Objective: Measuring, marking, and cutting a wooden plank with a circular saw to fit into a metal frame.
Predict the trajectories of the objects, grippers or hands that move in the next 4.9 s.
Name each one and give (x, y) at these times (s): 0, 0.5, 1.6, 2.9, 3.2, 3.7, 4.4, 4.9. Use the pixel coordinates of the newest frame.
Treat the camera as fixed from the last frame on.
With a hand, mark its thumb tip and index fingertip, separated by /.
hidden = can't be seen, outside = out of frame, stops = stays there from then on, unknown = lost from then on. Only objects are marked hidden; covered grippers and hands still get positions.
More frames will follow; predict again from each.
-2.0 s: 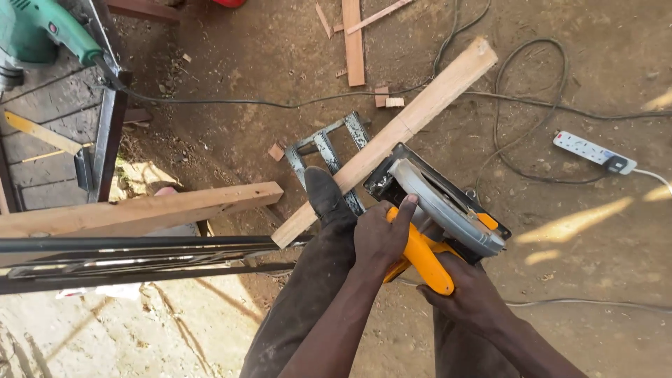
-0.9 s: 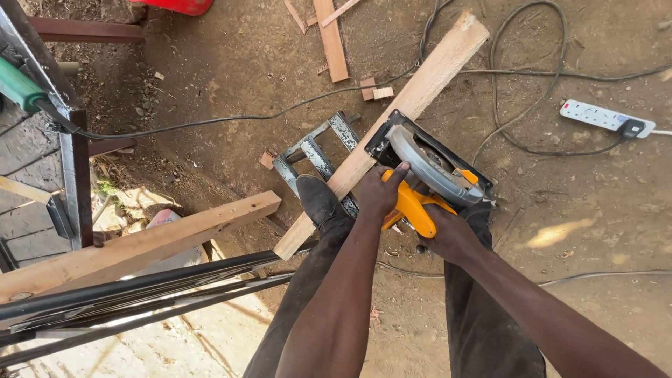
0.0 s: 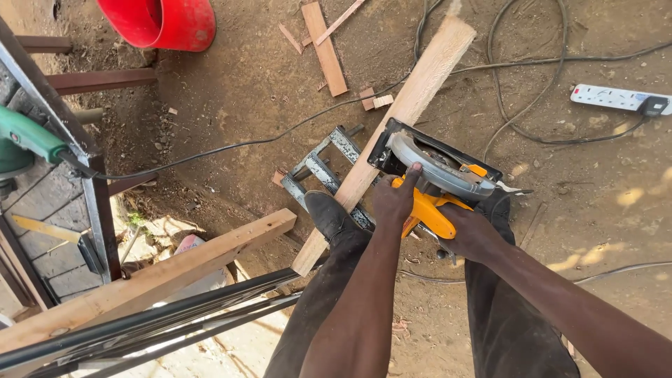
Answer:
left hand: (415, 165)/(405, 182) (419, 170)/(408, 185) (417, 168)/(408, 182) (396, 171)/(401, 183) (397, 173)/(400, 185) (393, 172)/(398, 186) stops

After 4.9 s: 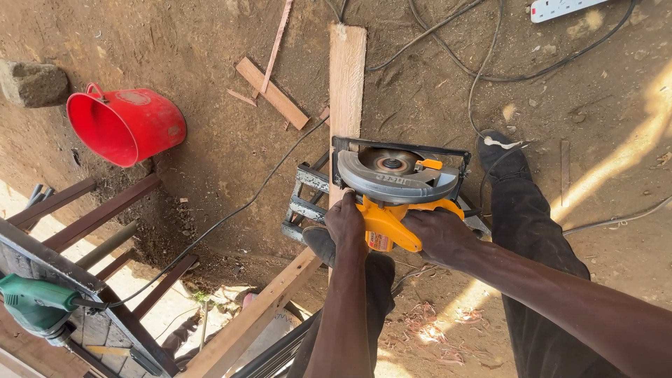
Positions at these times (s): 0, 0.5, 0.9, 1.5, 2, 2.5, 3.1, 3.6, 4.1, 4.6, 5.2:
orange and silver circular saw: (397, 189) (396, 191) (396, 190) (393, 190) (390, 190) (384, 189) (375, 188) (363, 184) (308, 179) (390, 206) (449, 213)
left hand: (349, 195)/(360, 206) (350, 195)/(360, 207) (348, 196)/(358, 206) (345, 195)/(356, 205) (341, 193)/(354, 204) (337, 193)/(347, 204) (328, 191)/(339, 202) (317, 189)/(327, 199) (268, 188)/(276, 201) (343, 208)/(356, 219) (383, 215)/(392, 227)
right hand: (424, 247)/(402, 228) (420, 248)/(400, 231) (418, 247)/(399, 231) (415, 247)/(396, 230) (413, 245)/(394, 230) (405, 248)/(388, 231) (396, 247)/(381, 229) (384, 243)/(368, 227) (335, 228)/(321, 219) (405, 272)/(394, 250) (468, 284)/(448, 249)

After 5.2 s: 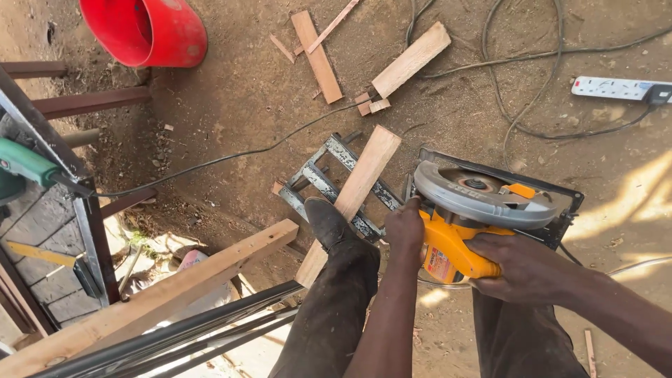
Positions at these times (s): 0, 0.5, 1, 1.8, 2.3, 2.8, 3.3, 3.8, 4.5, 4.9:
orange and silver circular saw: (483, 215) (478, 178) (467, 121) (439, 146) (426, 173) stops
short light wooden plank: (350, 202) (316, 199) (313, 184) (335, 183) (313, 251) outside outside outside outside outside
left hand: (419, 198)/(423, 213) (359, 190)/(364, 199) (370, 194)/(341, 182) (373, 198)/(346, 188) (391, 216)/(367, 201) outside/(377, 347) outside outside outside/(243, 364) (210, 373)/(231, 356)
right hand: (475, 284)/(462, 249) (448, 213)/(456, 195) (434, 162)/(443, 156) (418, 187)/(421, 187) (449, 215)/(433, 196) (425, 360)/(411, 314) outside outside outside outside

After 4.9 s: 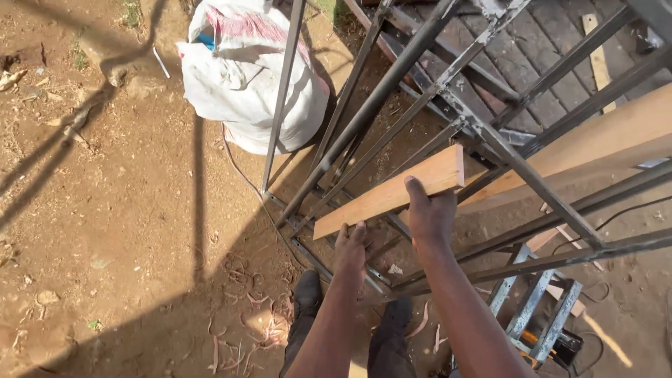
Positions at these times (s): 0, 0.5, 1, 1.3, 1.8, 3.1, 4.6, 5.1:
short light wooden plank: (388, 195) (384, 174) (386, 175) (382, 182) (385, 170) (376, 183) (381, 168) (381, 172)
left hand: (362, 220)/(345, 225) (367, 203)/(346, 208) (364, 200)/(342, 207) (372, 206)/(345, 210) (366, 201)/(344, 207) (362, 206)/(338, 216) (368, 203)/(344, 208) (367, 206)/(342, 209)
right hand: (409, 176)/(427, 175) (410, 153)/(431, 162) (415, 154)/(445, 157) (429, 147)/(479, 151) (421, 149)/(444, 157) (407, 159)/(436, 164) (415, 151)/(431, 159) (416, 154)/(443, 155)

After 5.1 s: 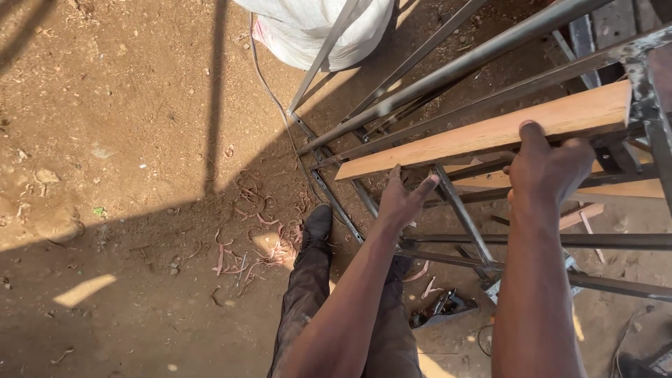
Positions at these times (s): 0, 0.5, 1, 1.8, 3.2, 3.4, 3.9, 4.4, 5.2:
short light wooden plank: (467, 140) (448, 146) (472, 136) (476, 146) (444, 93) (434, 98) (474, 107) (470, 108) (477, 112)
left hand: (438, 179)/(396, 166) (438, 182)/(397, 167) (442, 179)/(398, 167) (449, 188)/(401, 174) (432, 137)/(407, 148) (426, 138)/(407, 144) (453, 132)/(438, 134) (453, 132)/(445, 127) (459, 132)/(446, 140)
right hand: (527, 132)/(561, 141) (535, 128)/(560, 133) (529, 128)/(559, 137) (529, 140)/(550, 151) (514, 160)/(520, 140) (514, 158)/(515, 142) (522, 169)/(519, 152) (554, 190)/(543, 170) outside/(667, 157)

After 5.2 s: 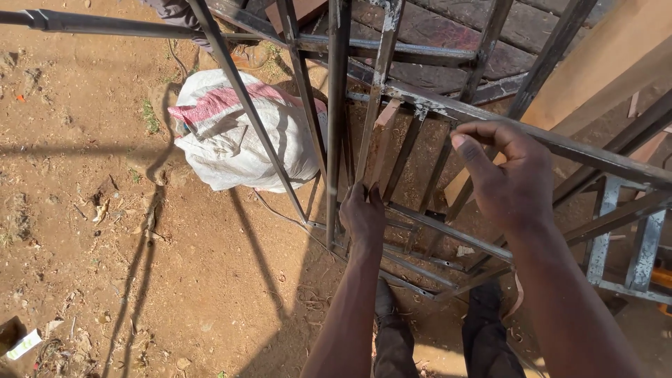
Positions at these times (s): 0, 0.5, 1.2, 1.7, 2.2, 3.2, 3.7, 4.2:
short light wooden plank: (376, 163) (374, 166) (386, 171) (384, 168) (384, 169) (388, 171) (376, 199) (392, 196)
left hand: (373, 183)/(371, 194) (371, 184)/(366, 185) (378, 188)/(373, 194) (378, 182)/(373, 187) (382, 188)/(379, 191) (382, 193)/(377, 194) (374, 214)/(369, 216) (398, 219)/(377, 217)
right hand: (459, 138)/(457, 131) (430, 111)/(440, 97) (426, 112)/(438, 100) (425, 113)/(438, 100) (426, 113)/(438, 101) (430, 113)/(442, 104) (429, 113)/(442, 102) (430, 116)/(442, 93)

